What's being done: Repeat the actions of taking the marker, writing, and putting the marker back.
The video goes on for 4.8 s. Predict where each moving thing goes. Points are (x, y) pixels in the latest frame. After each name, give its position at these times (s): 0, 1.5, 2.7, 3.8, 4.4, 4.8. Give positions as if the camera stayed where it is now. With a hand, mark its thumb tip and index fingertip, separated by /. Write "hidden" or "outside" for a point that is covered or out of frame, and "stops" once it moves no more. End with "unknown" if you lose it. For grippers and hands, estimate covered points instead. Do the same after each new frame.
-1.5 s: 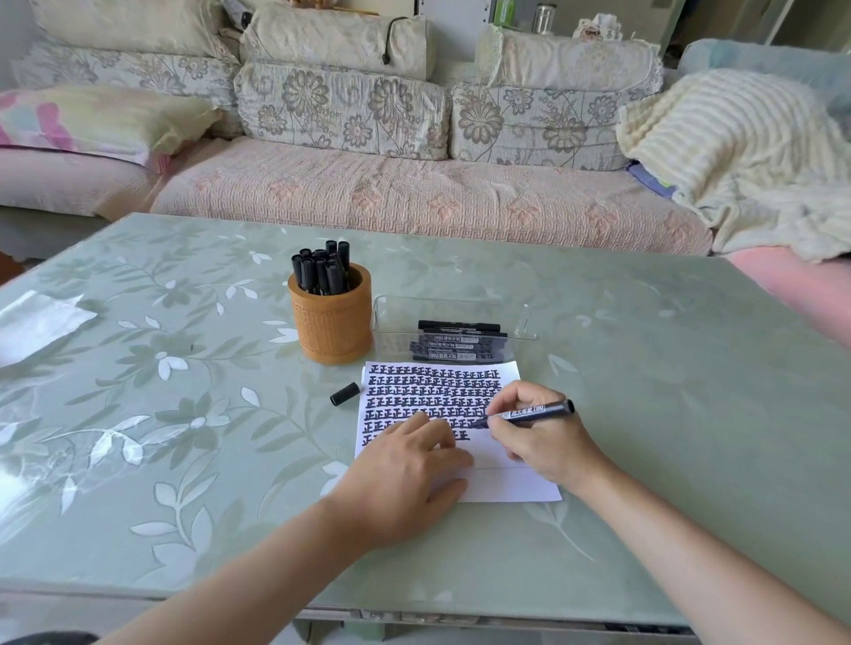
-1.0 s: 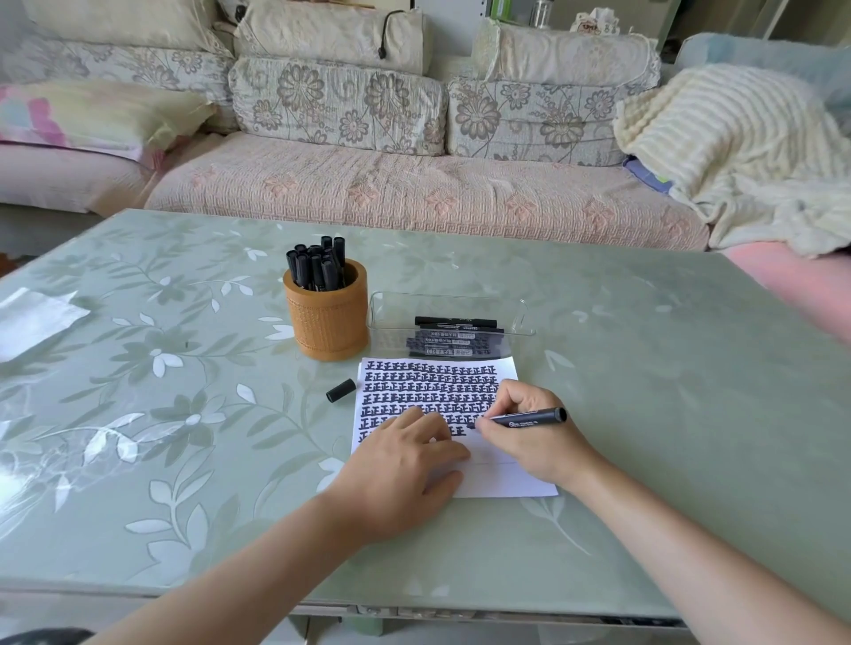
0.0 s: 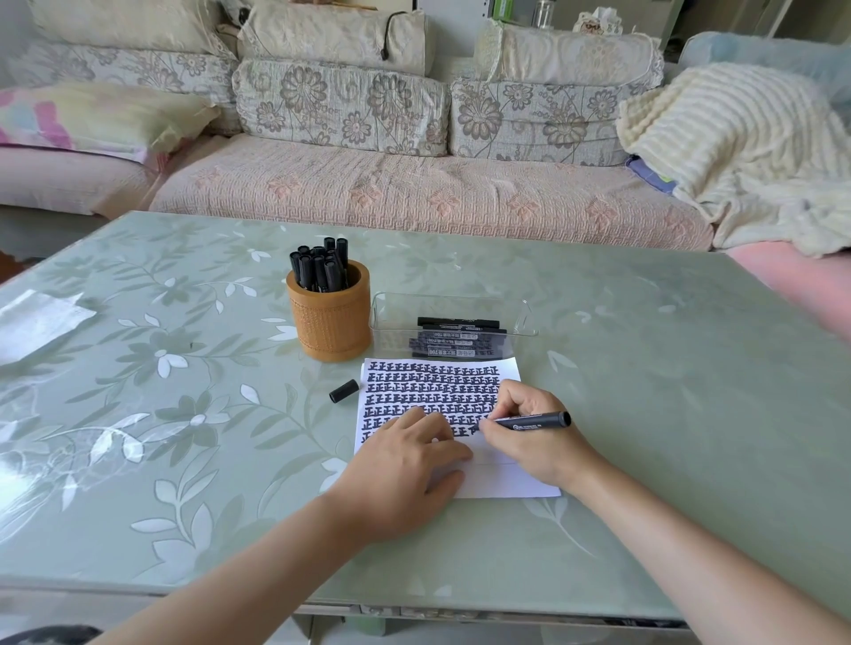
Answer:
black marker: (527, 422) (488, 377) (434, 394) (399, 306) (346, 249) hidden
black marker cap: (343, 391) (344, 389) (393, 391) (367, 286) (334, 226) hidden
left hand: (461, 470)/(471, 457) (346, 386)/(347, 374) (393, 393)/(403, 385) (293, 283)/(294, 262) (334, 261)/(320, 217) (358, 248)/(362, 230)
right hand: (485, 424)/(505, 427) (489, 381)/(469, 387) (437, 406)/(427, 385) (397, 307)/(385, 299) (344, 255)/(345, 254) (362, 271)/(358, 265)

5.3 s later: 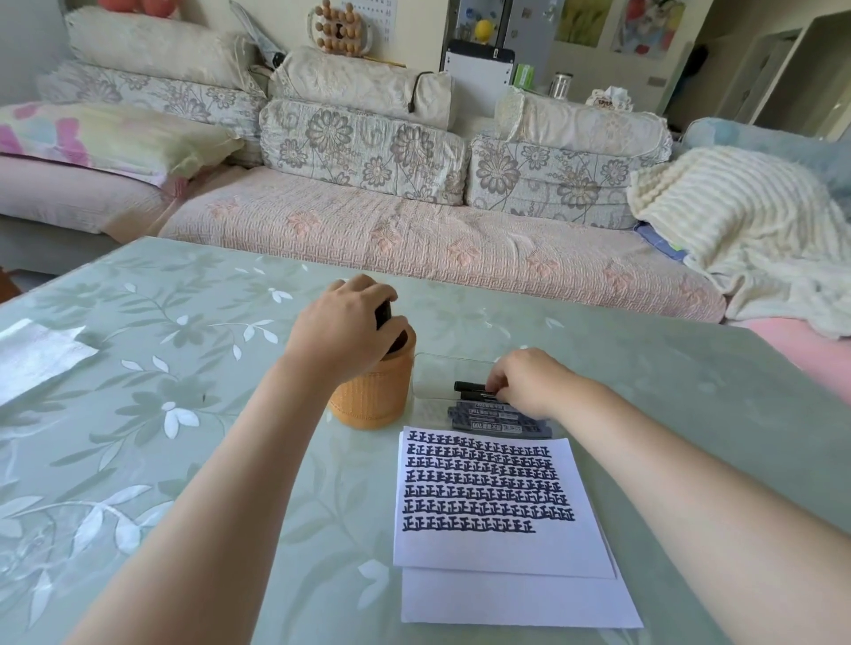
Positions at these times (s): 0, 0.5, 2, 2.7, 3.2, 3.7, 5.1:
black marker: (495, 400) (496, 400) (556, 439) (525, 473) (523, 473) (540, 459) (589, 500)
black marker cap: hidden hidden (569, 429) (525, 479) (504, 482) (377, 457) (385, 467)
left hand: (404, 313)/(394, 294) (408, 318)/(400, 289) (542, 466)/(534, 432) (533, 475)/(510, 482) (506, 474)/(474, 489) (385, 450)/(384, 446) (538, 591)/(548, 568)
right hand: (504, 392)/(487, 393) (492, 398)/(485, 397) (573, 446)/(547, 434) (557, 486)/(548, 480) (553, 484)/(534, 465) (569, 471)/(544, 435) (552, 513)/(575, 517)

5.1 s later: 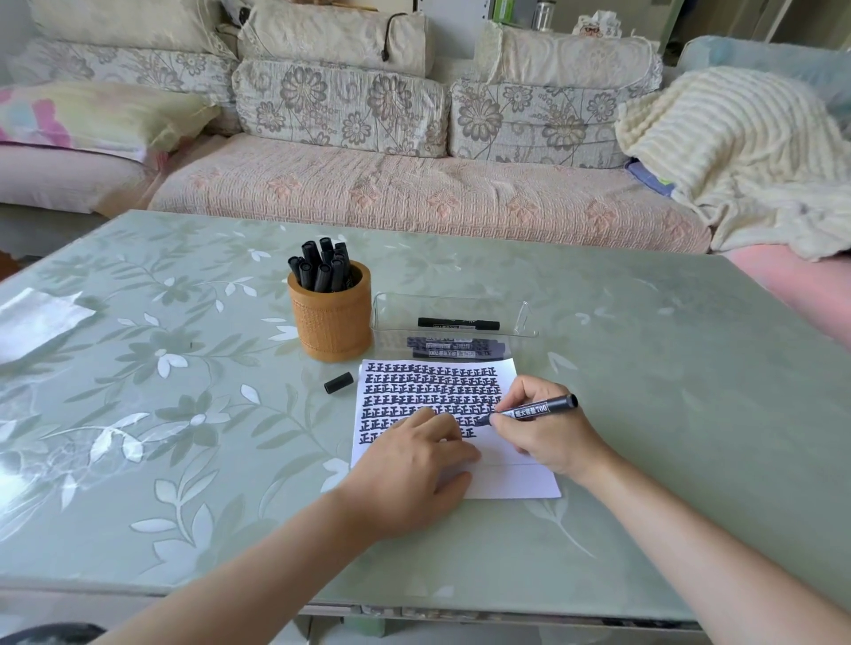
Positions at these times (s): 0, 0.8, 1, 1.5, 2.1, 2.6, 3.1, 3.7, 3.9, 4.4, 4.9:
black marker: (535, 410) (532, 421) (532, 423) (536, 419) (543, 413) (519, 379) (471, 373) (449, 373) (440, 381) (430, 393) (402, 370)
black marker cap: (338, 383) (338, 383) (338, 383) (338, 383) (338, 383) (338, 383) (344, 374) (385, 375) (391, 381) (391, 393) (370, 360)
left hand: (469, 471)/(481, 456) (469, 470)/(479, 456) (469, 469)/(479, 455) (469, 470)/(479, 457) (469, 470)/(481, 455) (420, 410)/(428, 400) (342, 375)/(342, 368) (383, 380)/(394, 371) (389, 387)/(399, 377) (392, 390)/(401, 389) (373, 356)/(377, 359)
right hand: (493, 417)/(508, 416) (495, 424)/(514, 424) (495, 425)/(514, 426) (495, 423)/(514, 424) (502, 418)/(521, 419) (501, 380)/(478, 363) (471, 386)/(468, 365) (459, 376)/(445, 366) (453, 382)/(438, 373) (429, 401)/(426, 387) (414, 375)/(396, 361)

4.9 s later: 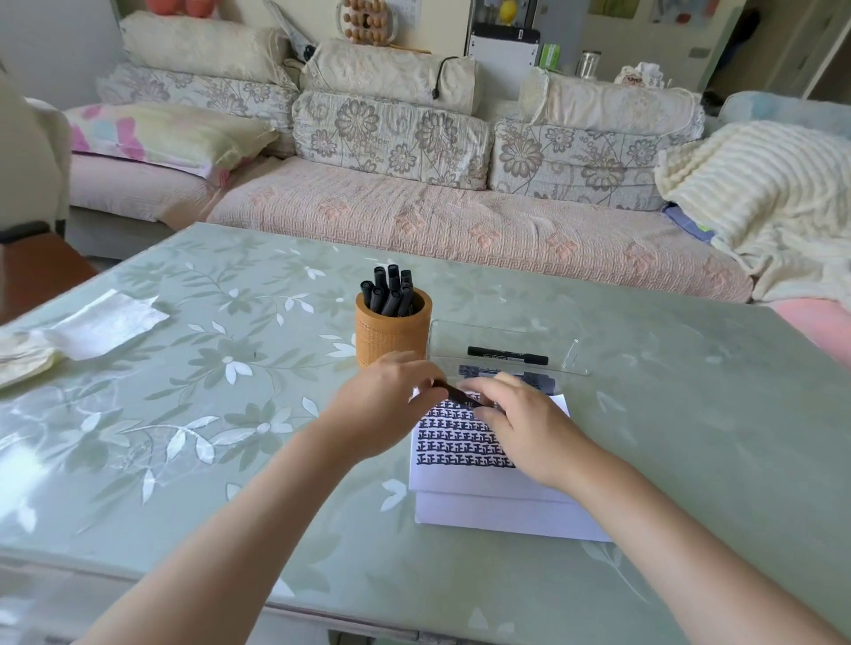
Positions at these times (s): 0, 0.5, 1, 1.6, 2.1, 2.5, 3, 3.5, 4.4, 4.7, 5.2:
black marker: (467, 399) (443, 268) (413, 294) hidden hidden hidden hidden hidden hidden hidden hidden
black marker cap: (443, 387) (451, 234) (411, 271) hidden hidden hidden hidden hidden hidden hidden hidden
black marker: (507, 356) hidden hidden (500, 356) (491, 352) (496, 339) (528, 398) (560, 379) (537, 415) stops
black marker cap: hidden hidden hidden hidden hidden hidden hidden hidden (522, 408) (517, 410) (480, 406)
left hand: (443, 383)/(444, 386) (382, 298)/(361, 272) (395, 275)/(392, 250) (413, 283)/(406, 272) (411, 288)/(415, 280) (431, 309)/(435, 277) (503, 390)/(511, 381) (538, 419)/(535, 411) (519, 412)/(515, 411) (516, 411)/(503, 413) (475, 410)/(479, 406)
right hand: (477, 405)/(459, 389) (438, 268)/(441, 265) (413, 302)/(413, 311) (520, 353)/(501, 347) (493, 348)/(491, 346) (498, 333)/(484, 330) (544, 412)/(529, 393) (555, 370)/(548, 370) (539, 418)/(533, 420) (529, 419)/(550, 442) (535, 420)/(573, 441)

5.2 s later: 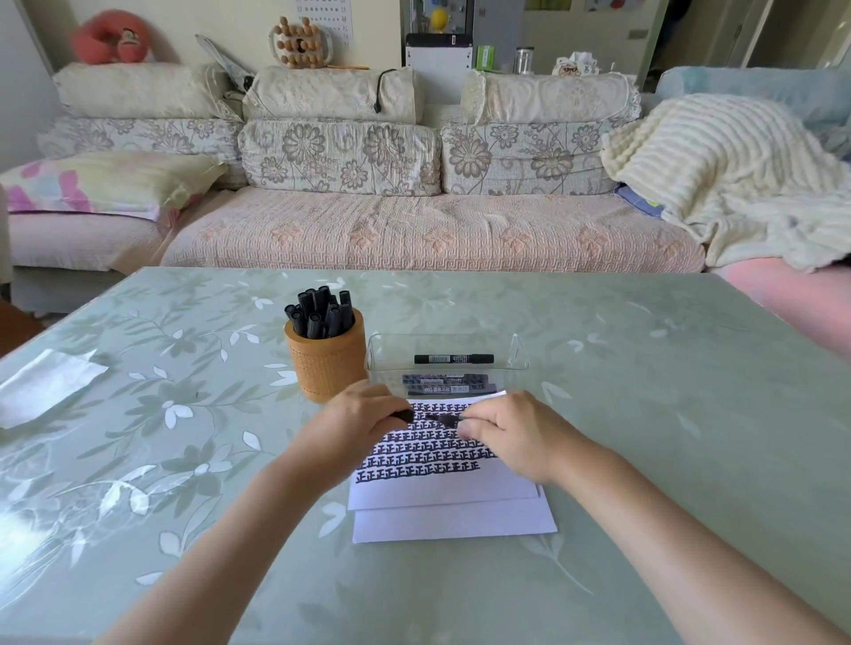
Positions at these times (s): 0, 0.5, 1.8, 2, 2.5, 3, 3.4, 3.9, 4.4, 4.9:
black marker: (459, 422) (466, 417) (527, 443) (524, 451) (523, 453) (525, 454) (523, 457) (528, 427) (483, 415) (445, 415)
black marker cap: (402, 416) (323, 423) (329, 426) (329, 426) (329, 426) (329, 426) (329, 426) (329, 426) (329, 424) (354, 411)
left hand: (404, 420)/(410, 416) (331, 424)/(332, 419) (460, 503)/(469, 494) (460, 502)/(467, 496) (461, 501)/(469, 491) (461, 502)/(469, 490) (461, 500)/(471, 489) (456, 499)/(467, 485) (331, 421)/(338, 400) (351, 418)/(361, 405)
right hand: (462, 422)/(499, 437) (476, 417)/(453, 389) (490, 452)/(505, 453) (489, 457)/(505, 457) (491, 459)/(508, 458) (493, 462)/(508, 459) (487, 465)/(506, 463) (486, 433)/(496, 430) (486, 406)/(453, 411) (449, 422)/(436, 408)

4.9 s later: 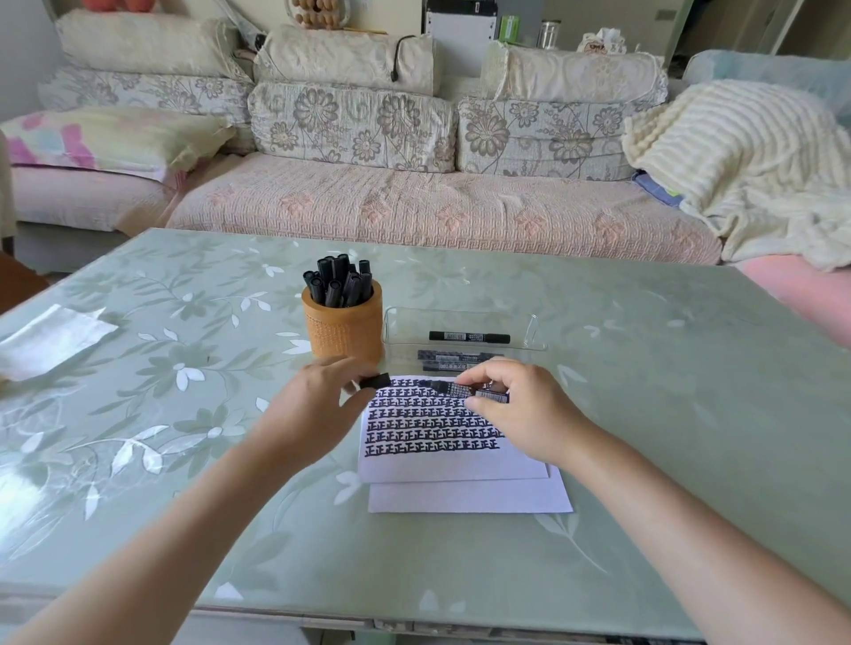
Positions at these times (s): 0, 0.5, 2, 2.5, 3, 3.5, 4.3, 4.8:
black marker: (465, 391) (454, 388) (411, 356) (374, 252) (359, 287) hidden hidden hidden
black marker cap: (375, 382) (391, 391) (378, 346) (376, 223) hidden hidden hidden hidden
black marker: (469, 336) (469, 336) (469, 336) (469, 336) (468, 338) (466, 339) (462, 311) (461, 370)
left hand: (369, 389)/(380, 376) (385, 401)/(396, 389) (350, 348)/(355, 342) (343, 291)/(305, 251) (341, 264)/(339, 220) (351, 282)/(354, 264) (358, 287)/(355, 246) (439, 373)/(446, 352)
right hand: (469, 398)/(456, 383) (462, 393)/(449, 383) (409, 355)/(402, 354) (370, 253)/(372, 254) (342, 300)/(347, 297) (475, 329)/(458, 327) (449, 310)/(453, 306) (472, 380)/(454, 361)

